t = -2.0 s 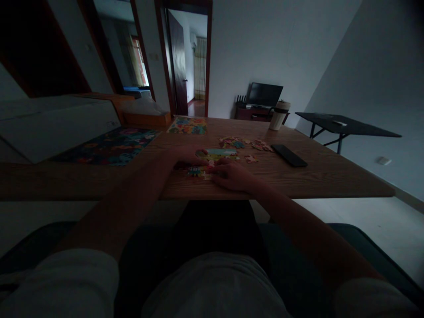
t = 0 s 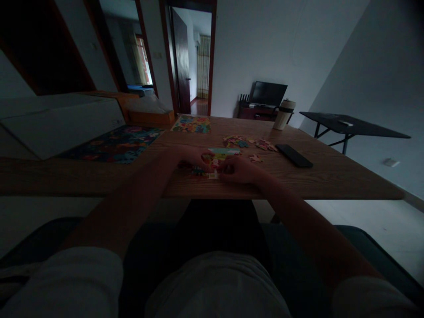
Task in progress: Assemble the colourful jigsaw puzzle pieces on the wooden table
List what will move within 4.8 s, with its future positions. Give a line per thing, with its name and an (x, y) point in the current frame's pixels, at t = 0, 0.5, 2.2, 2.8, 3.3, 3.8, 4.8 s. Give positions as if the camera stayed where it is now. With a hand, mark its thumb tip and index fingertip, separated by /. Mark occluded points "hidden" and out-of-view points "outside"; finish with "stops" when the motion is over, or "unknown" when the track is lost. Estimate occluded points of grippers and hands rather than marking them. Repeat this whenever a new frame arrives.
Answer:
yellow and orange jigsaw piece: hidden hidden hidden hidden hidden (221, 137) (213, 173)
left hand: (211, 174)/(216, 156) (211, 169)/(213, 155) (209, 170)/(210, 155) (207, 160)/(208, 154) stops
right hand: (220, 177)/(219, 176) (219, 179)/(220, 171) (233, 143)/(236, 140) (226, 144)/(226, 135) (225, 144)/(226, 143) (221, 143)/(220, 136) (216, 179)/(214, 177)

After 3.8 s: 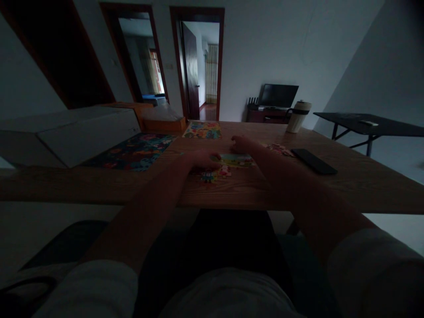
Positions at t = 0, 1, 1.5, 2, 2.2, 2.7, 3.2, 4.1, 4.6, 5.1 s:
yellow and orange jigsaw piece: (233, 142) (230, 183) (228, 185) (226, 185) (226, 184) (232, 182) stops
peach patterned jigsaw piece: (275, 167) (275, 167) (275, 167) (275, 167) (275, 167) (275, 167) (270, 163) (254, 168) (238, 177) (237, 178)
right hand: (233, 148)/(231, 141) (231, 186)/(228, 185) (229, 186)/(218, 178) (226, 184)/(219, 177) (225, 184)/(218, 177) (255, 142)/(251, 136) (263, 154)/(262, 152) (254, 173)/(252, 170) (241, 182)/(235, 174) (239, 182)/(236, 174)

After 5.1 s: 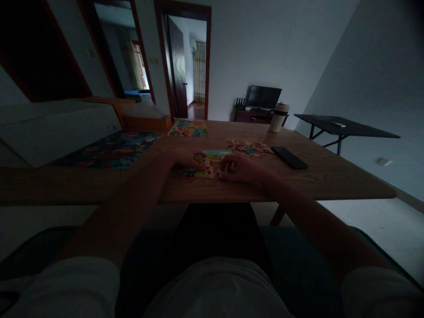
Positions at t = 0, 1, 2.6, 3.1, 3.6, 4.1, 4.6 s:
peach patterned jigsaw piece: (219, 174) (207, 185) (256, 167) stops
pink patterned jigsaw piece: hidden hidden (262, 149) (260, 148) (208, 162) (212, 162) (214, 170)
left hand: (205, 171)/(205, 156) (206, 172)/(205, 156) (202, 162)/(200, 155) (201, 161)/(199, 154) (199, 148)/(198, 145) (208, 168)/(208, 162) (204, 159)/(203, 156)
right hand: (222, 178)/(220, 171) (208, 190)/(204, 181) (252, 153)/(258, 150) (260, 148)/(259, 147) (216, 162)/(209, 162) (213, 167)/(214, 167) (217, 172)/(213, 171)

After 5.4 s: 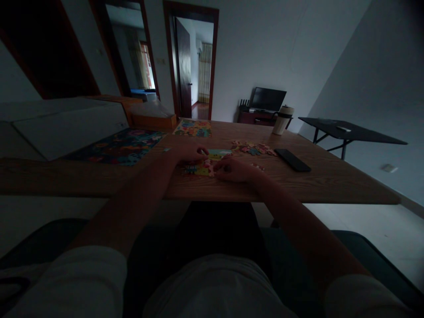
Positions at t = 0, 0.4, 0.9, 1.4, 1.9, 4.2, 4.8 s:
pink patterned jigsaw piece: (216, 171) (216, 171) (220, 171) (219, 170) (233, 148) (267, 170) (267, 170)
left hand: (208, 158)/(207, 155) (208, 160)/(207, 156) (208, 160)/(207, 156) (208, 160)/(207, 156) (207, 169)/(208, 156) (201, 168)/(207, 155) (203, 157)/(203, 150)
right hand: (217, 176)/(215, 176) (215, 176)/(213, 176) (222, 169)/(220, 166) (218, 171)/(221, 174) (235, 150)/(232, 148) (260, 154)/(261, 156) (256, 160)/(254, 148)

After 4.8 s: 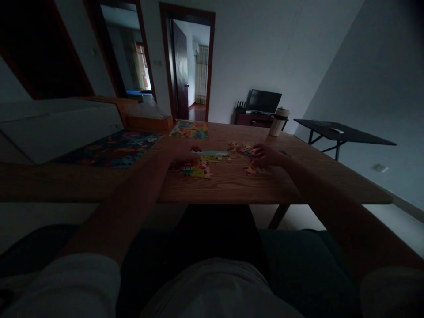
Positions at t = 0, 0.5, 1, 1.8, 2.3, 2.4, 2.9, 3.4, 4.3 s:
pink jigsaw piece with dark spot: (254, 154) (249, 161) (214, 165) (213, 173) (213, 173) (213, 173) (214, 173) (219, 174) (219, 174)
left hand: (201, 159)/(201, 152) (200, 159)/(202, 154) (202, 161)/(203, 155) (201, 161)/(202, 155) (201, 160)/(202, 156) (201, 160)/(202, 156) (202, 161)/(202, 156) (203, 165)/(203, 156) (204, 167)/(204, 157)
right hand: (254, 161)/(251, 149) (250, 166)/(252, 165) (218, 166)/(207, 165) (216, 179)/(211, 174) (213, 177)/(210, 175) (213, 176)/(209, 175) (212, 176)/(210, 177) (229, 153)/(225, 153) (251, 176)/(249, 168)

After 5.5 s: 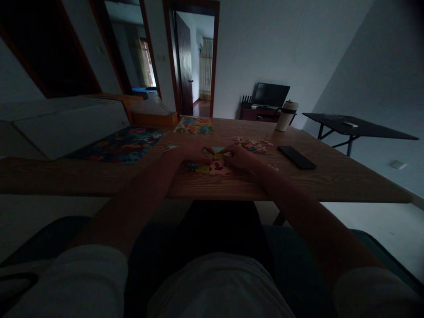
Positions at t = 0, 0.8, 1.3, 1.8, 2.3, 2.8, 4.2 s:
peach patterned jigsaw piece: (223, 157) (221, 158) (223, 160) (237, 169) (237, 169) (236, 171) (233, 170)
right hand: (224, 159)/(219, 157) (221, 156)/(225, 158) (229, 165)/(223, 160) (242, 178)/(232, 167) (237, 176)/(233, 169) (237, 176)/(234, 170) (236, 177)/(227, 169)

